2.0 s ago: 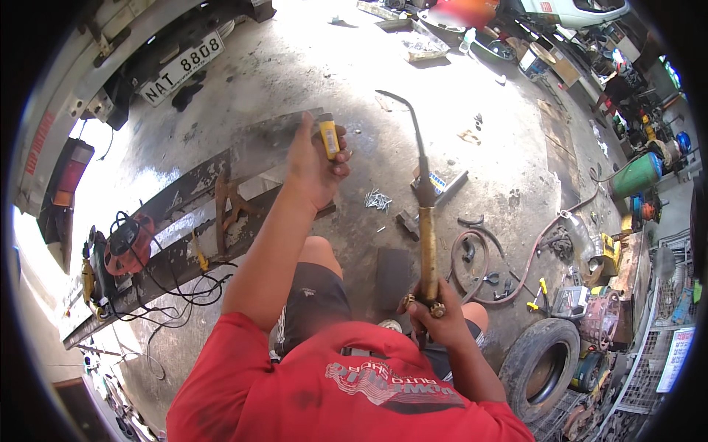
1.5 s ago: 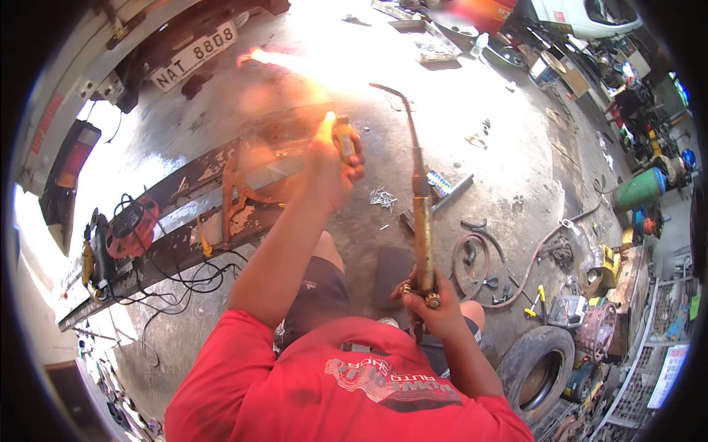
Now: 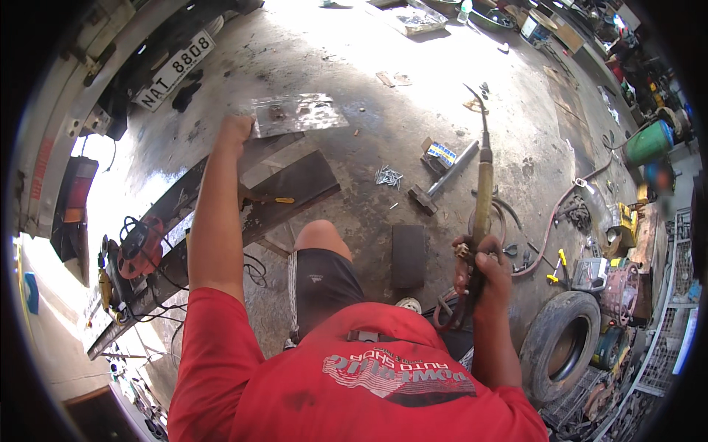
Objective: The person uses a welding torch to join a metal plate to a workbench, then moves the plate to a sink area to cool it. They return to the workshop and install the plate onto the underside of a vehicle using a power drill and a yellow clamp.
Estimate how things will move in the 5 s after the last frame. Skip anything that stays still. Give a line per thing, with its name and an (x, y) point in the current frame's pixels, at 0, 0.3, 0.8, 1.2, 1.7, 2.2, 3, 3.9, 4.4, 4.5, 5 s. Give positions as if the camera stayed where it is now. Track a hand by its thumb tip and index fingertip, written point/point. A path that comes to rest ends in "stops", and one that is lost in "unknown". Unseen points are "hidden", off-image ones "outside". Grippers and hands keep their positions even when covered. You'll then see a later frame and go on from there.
brass welding torch: (485, 190) (452, 169) (370, 162) (362, 162) (362, 166) stops
left hand: (255, 115)/(250, 121) (254, 122)/(240, 121) (248, 126)/(242, 120) (248, 127)/(238, 116) (247, 128)/(234, 115) stops
right hand: (482, 256)/(483, 259) (433, 247)/(443, 240) (383, 232)/(386, 217) (381, 236)/(381, 218) (384, 240)/(381, 225) (385, 238)/(378, 225) (376, 241)/(375, 224) (369, 235)/(373, 225) stops

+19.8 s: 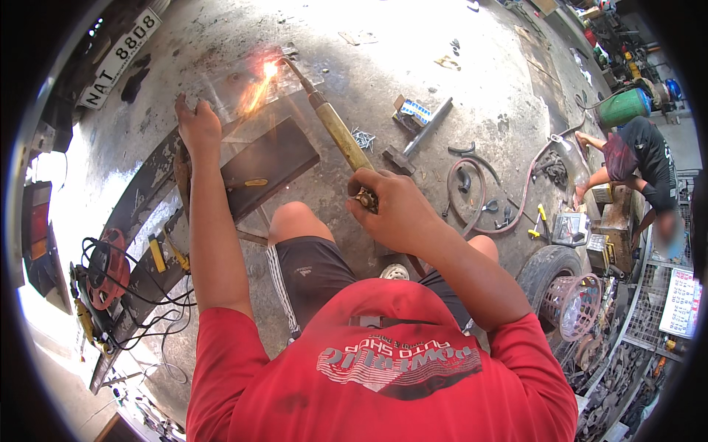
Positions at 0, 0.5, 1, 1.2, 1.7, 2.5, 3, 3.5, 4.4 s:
brass welding torch: (337, 130) (337, 130) (398, 116) (387, 124) (396, 133) (374, 135) (368, 135) (364, 134) (366, 127)
silver metal plate: (249, 85) (248, 84) (248, 75) (246, 74) (252, 66) (250, 72) stops
left hand: (201, 102)/(181, 96) (200, 103)/(181, 97) (199, 100)/(192, 83) (198, 100)/(188, 84) (198, 95)/(190, 74) (199, 99)/(191, 81) (201, 99)/(192, 81) (199, 99)/(191, 82) (197, 99)/(186, 81)
right hand: (355, 204)/(360, 190) (355, 206)/(359, 191) (392, 199)/(400, 186) (385, 205)/(391, 192) (382, 218)/(386, 200) (367, 213)/(369, 199) (366, 213)/(367, 198) (364, 211)/(366, 196) (365, 204)/(365, 173)

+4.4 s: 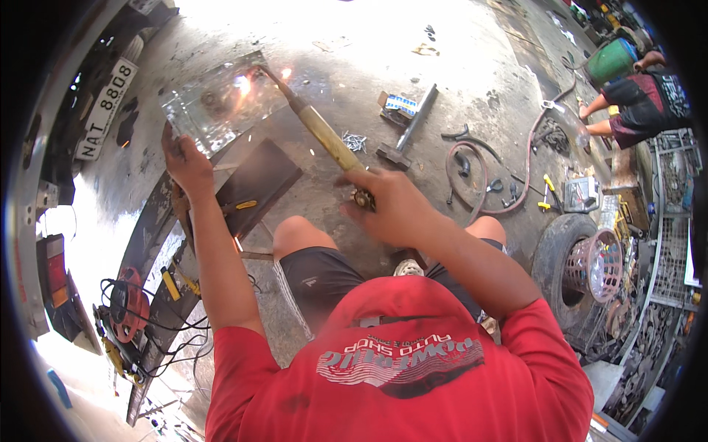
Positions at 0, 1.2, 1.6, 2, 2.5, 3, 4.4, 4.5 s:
brass welding torch: (325, 135) (451, 152) (453, 142) (441, 156) (436, 153) (440, 157) hidden hidden
silver metal plate: (223, 104) (192, 104) (177, 132) (166, 162) (169, 176) (136, 259) outside outside
left hand: (182, 136)/(170, 121) (149, 148)/(138, 140) (129, 194)/(118, 182) (121, 237)/(102, 219) (133, 259)/(126, 251) (108, 320)/(121, 316) outside outside
right hand: (351, 207)/(347, 176) (453, 166)/(446, 165) (456, 151)/(451, 144) (431, 169)/(433, 167) (419, 170)/(419, 167) (451, 251)/(446, 244) (245, 400)/(238, 379) (229, 430)/(224, 412)

